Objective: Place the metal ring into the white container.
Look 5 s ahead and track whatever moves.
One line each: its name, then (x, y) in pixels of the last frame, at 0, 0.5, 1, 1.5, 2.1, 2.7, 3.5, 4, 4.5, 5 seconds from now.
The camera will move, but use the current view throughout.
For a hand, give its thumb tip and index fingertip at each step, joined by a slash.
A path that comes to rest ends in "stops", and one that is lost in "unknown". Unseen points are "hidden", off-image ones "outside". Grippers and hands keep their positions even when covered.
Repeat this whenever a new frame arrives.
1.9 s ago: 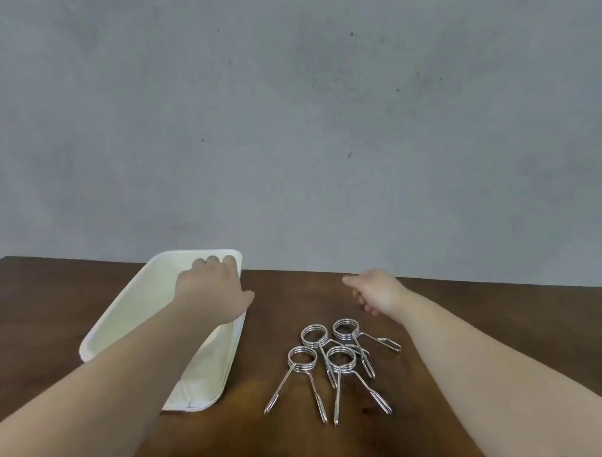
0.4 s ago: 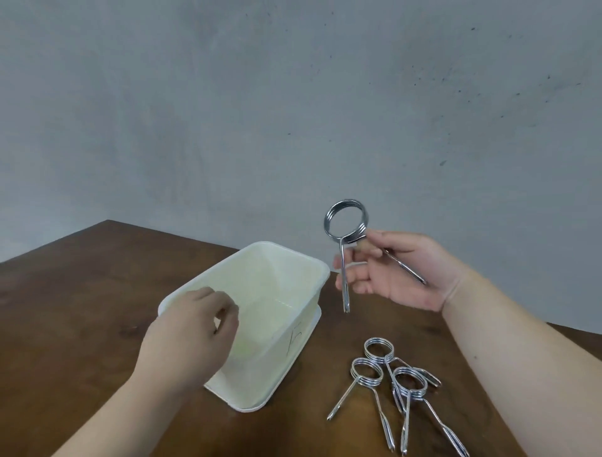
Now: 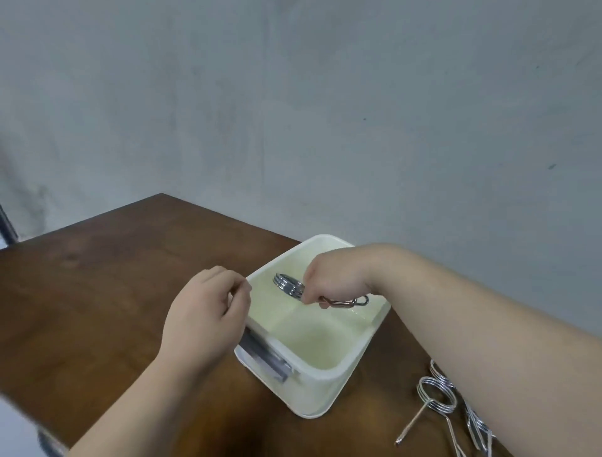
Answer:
metal spring ring clip: (299, 291) (276, 330) (274, 326) (291, 336) stops
metal spring ring clip: (478, 422) (478, 422) (478, 422) (478, 422) (478, 422) (516, 387) (309, 275) (306, 313) (308, 314) (316, 315)
left hand: (238, 283)/(247, 300) (246, 301)/(255, 302) (248, 300)/(256, 305) (334, 299)/(332, 313) (493, 391)/(473, 403) (486, 385)/(465, 401) (287, 334)/(254, 353) (289, 334)/(249, 345) stops
right hand: (305, 298)/(320, 307) (306, 345)/(309, 348) (291, 349)/(303, 347) (383, 276)/(400, 291) (522, 439)/(552, 455) (544, 407)/(530, 418) (313, 288)/(324, 297) (324, 320)/(332, 324) (308, 336)/(326, 327) (359, 252)/(376, 265)

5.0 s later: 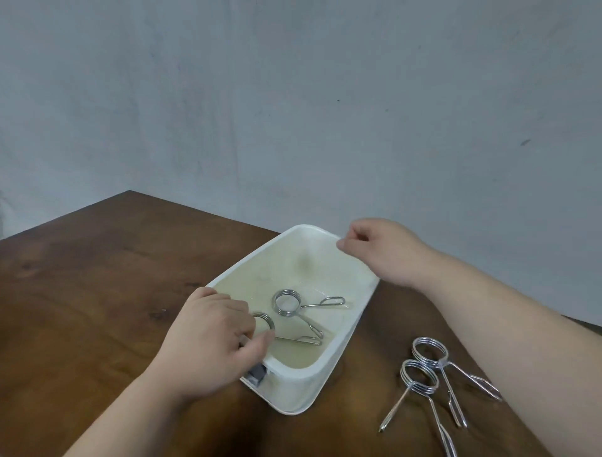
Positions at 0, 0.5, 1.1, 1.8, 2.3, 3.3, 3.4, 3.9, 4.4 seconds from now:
metal spring ring clip: (439, 363) (438, 361) (445, 333) (302, 249) (294, 283) (296, 297) stops
right hand: (336, 241)/(355, 254) (466, 374)/(473, 386) (464, 354)/(455, 353) (317, 261)/(323, 274) (323, 270)/(323, 278) (324, 287)/(329, 293) (317, 277)/(320, 283) (422, 286)/(420, 297) (437, 383)/(446, 405)

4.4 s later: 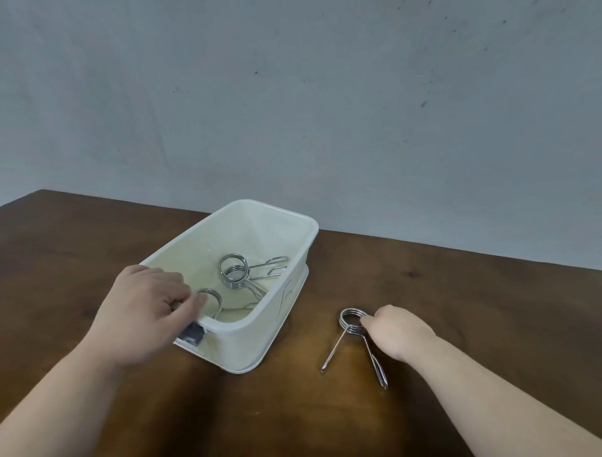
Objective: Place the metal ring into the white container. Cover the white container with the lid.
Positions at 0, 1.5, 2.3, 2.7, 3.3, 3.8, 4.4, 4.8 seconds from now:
metal spring ring clip: (355, 331) (209, 292) (378, 307) stops
white plastic container: (235, 281) (235, 281) (235, 281) (233, 272) (306, 260) (414, 300) (426, 314) (428, 321)
left hand: (198, 292)/(165, 323) (181, 292)/(160, 313) (195, 287)/(180, 309) (281, 314)/(258, 309) (289, 310)/(290, 306) (367, 352)/(358, 345) (379, 357)/(382, 322) (225, 344)/(246, 332)
right hand: (368, 320)/(376, 336) (220, 284)/(227, 293) (297, 218)/(284, 229) (302, 275)/(295, 266) (342, 280)/(368, 276) (433, 329)/(459, 329) (433, 353)/(441, 338) (264, 375)/(281, 373)

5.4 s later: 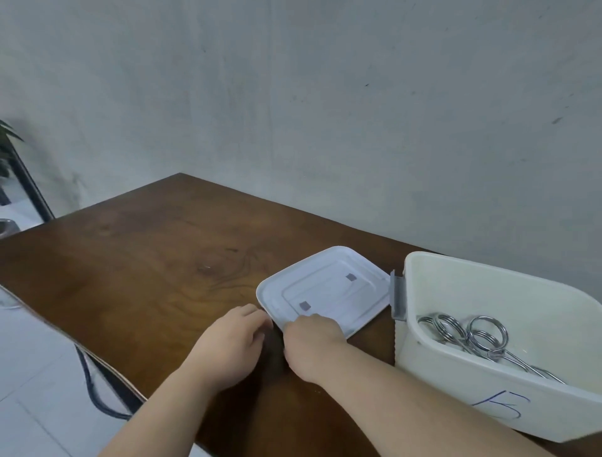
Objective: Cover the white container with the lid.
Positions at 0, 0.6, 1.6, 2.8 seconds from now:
white plastic lid with gray handle: (325, 292) (363, 221) (512, 317) (513, 305)
left hand: (260, 328)/(272, 329) (337, 255)/(321, 224) (462, 301)/(457, 271) (461, 251)/(438, 244)
right hand: (295, 338)/(294, 336) (450, 173)/(459, 212) outside outside

